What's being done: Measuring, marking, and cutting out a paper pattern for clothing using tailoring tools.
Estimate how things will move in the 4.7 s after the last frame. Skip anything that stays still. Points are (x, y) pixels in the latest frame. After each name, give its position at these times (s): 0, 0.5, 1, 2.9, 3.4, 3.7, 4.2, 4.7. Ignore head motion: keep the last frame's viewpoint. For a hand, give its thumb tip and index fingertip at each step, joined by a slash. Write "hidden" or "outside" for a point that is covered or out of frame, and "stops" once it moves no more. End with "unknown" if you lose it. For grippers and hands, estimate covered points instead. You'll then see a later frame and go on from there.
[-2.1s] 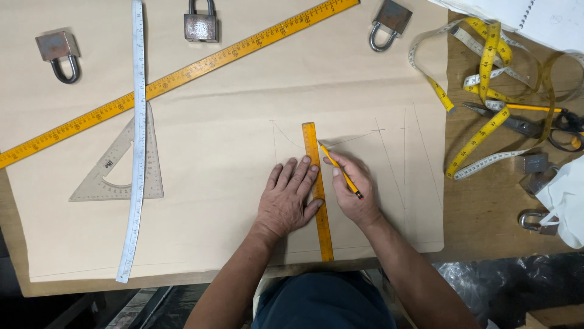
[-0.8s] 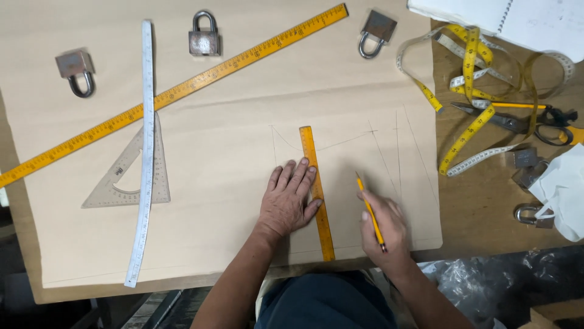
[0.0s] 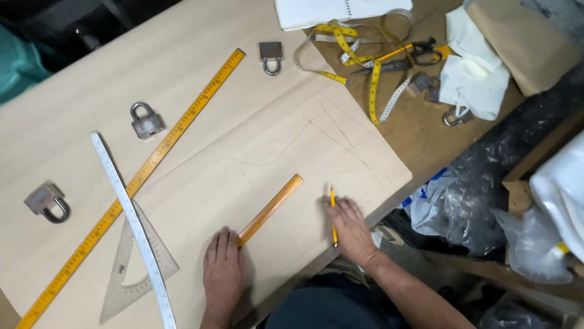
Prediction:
short orange ruler: (265, 216) (228, 232) (202, 239) stops
yellow pencil with eraser: (333, 216) (282, 238) (246, 233) stops
large tailor's scissors: (401, 63) (401, 63) (401, 63) (464, 83) (341, 201) (333, 222) (337, 209) (328, 206)
left hand: (240, 250)/(234, 232) (204, 278)/(204, 262) (224, 288)/(220, 271) (190, 264)/(170, 261) (177, 252)/(132, 260) (171, 252)/(127, 258) (186, 249)/(152, 246) (356, 237)/(356, 236)
right hand: (339, 242)/(324, 204) (281, 242)/(291, 241) (295, 214)/(292, 203) (451, 113)/(467, 114) (337, 211)/(341, 186) (329, 225)/(338, 192) (331, 212)/(334, 207) (315, 212)/(311, 212)

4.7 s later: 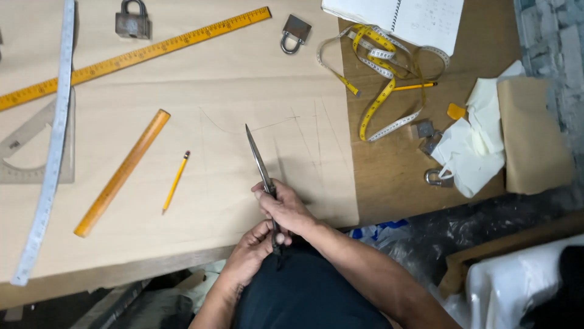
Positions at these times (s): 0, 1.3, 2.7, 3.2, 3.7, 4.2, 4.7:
large tailor's scissors: (270, 192) (342, 271) (388, 218) (386, 215) (385, 213) (383, 210) (381, 197)
left hand: (283, 236)/(285, 235) (334, 316)/(313, 302) (402, 249)/(395, 250) (400, 250)/(397, 246) (398, 251)/(398, 249) (397, 249)/(399, 247) (393, 237)/(395, 237)
right hand: (258, 193)/(255, 192) (357, 159)/(349, 143) (354, 150)/(346, 132) stops

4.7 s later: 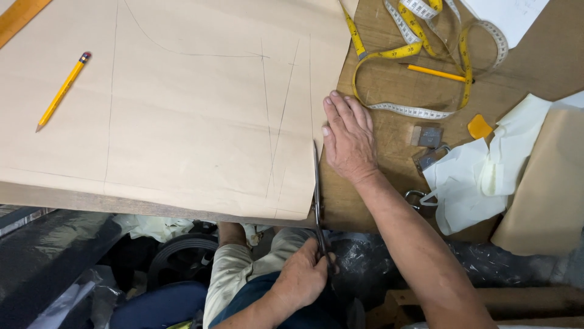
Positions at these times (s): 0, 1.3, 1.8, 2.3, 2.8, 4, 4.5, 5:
large tailor's scissors: (318, 212) (318, 179) (317, 172) (317, 164) (317, 146) (317, 117) (319, 110) (356, 71)
left hand: (328, 255)/(332, 254) (331, 222)/(325, 226) (328, 214)/(330, 215) (328, 205)/(331, 207) (329, 189)/(330, 192) (327, 160)/(333, 163) (332, 154)/(341, 156) (401, 87)/(401, 82)
right hand: (326, 128)/(327, 100) (323, 129)/(333, 96) (323, 131)/(333, 95) (323, 131)/(327, 98) (323, 131)/(326, 99) (323, 127)/(325, 100) (326, 131)/(325, 105) (324, 150)/(324, 116)

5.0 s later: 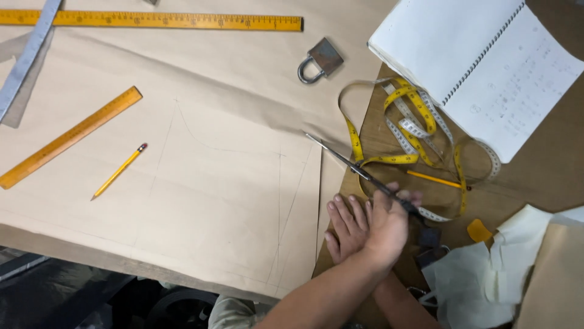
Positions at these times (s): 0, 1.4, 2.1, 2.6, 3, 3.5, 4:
large tailor's scissors: (361, 172) (264, 207) (241, 133) (285, 136) (290, 146) (351, 223) (377, 237)
beige paper offcut strip: hidden hidden hidden (335, 170) (334, 189) outside hidden
left hand: (400, 194)/(401, 186) (240, 260)/(252, 246) (187, 134)/(185, 127) (242, 137)/(237, 136) (251, 162)/(244, 156) (344, 258)/(325, 259) (245, 277)/(263, 261)
right hand: (329, 234)/(331, 203) (331, 180)/(343, 155) (323, 193)/(345, 177) (329, 191)/(340, 178) (339, 221)/(344, 205) outside (236, 327)/outside

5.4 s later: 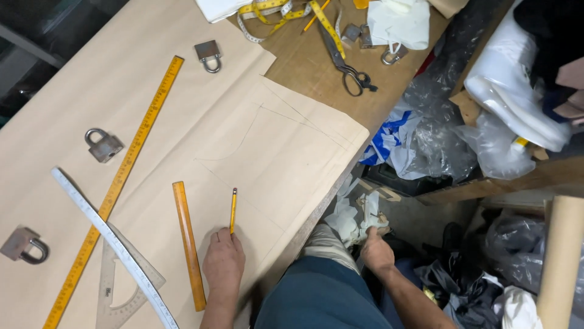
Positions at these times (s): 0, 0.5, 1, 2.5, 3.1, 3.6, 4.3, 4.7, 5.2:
large beige pattern paper sheet: (155, 167) (155, 167) (151, 172) (160, 150) (164, 152) (165, 149) (167, 149) (159, 157) (157, 157)
left hand: (233, 234)/(229, 235) (237, 233)/(229, 233) (235, 233)/(230, 235) (262, 91)/(260, 98) (261, 94)/(256, 99) (259, 93)/(253, 98) (259, 94)/(253, 100) (256, 96)/(251, 100) (254, 99)/(247, 104)
right hand: (367, 242)/(369, 237) (358, 184)/(362, 174) (346, 145)/(365, 124) (338, 122)/(331, 113) (343, 127)/(335, 113) (343, 128)/(331, 119) (341, 136)/(329, 126) stops

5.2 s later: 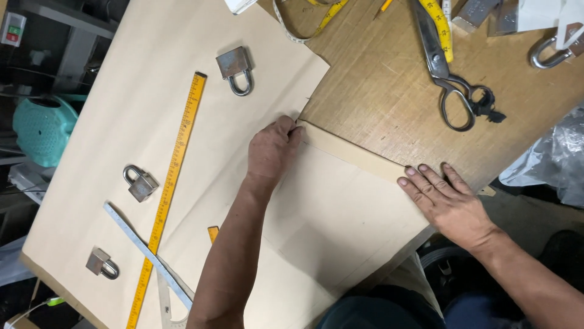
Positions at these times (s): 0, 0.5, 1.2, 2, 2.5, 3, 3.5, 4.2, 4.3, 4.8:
large beige pattern paper sheet: (196, 183) (193, 185) (211, 178) (222, 202) (244, 213) (240, 223) (234, 221) stops
left hand: (298, 130)/(289, 136) (299, 131)/(290, 136) (303, 131)/(293, 131) (303, 132)/(293, 133) (305, 123)/(291, 128) (306, 122)/(295, 126) (307, 118)/(299, 126) (314, 134)/(311, 125) (322, 135)/(312, 126) (325, 127)/(301, 125)
right hand: (425, 191)/(401, 181) (425, 192)/(401, 180) (421, 195)/(405, 180) (417, 187)/(402, 177) (410, 174)/(397, 170) (406, 184)/(359, 157) (413, 183)/(353, 150) stops

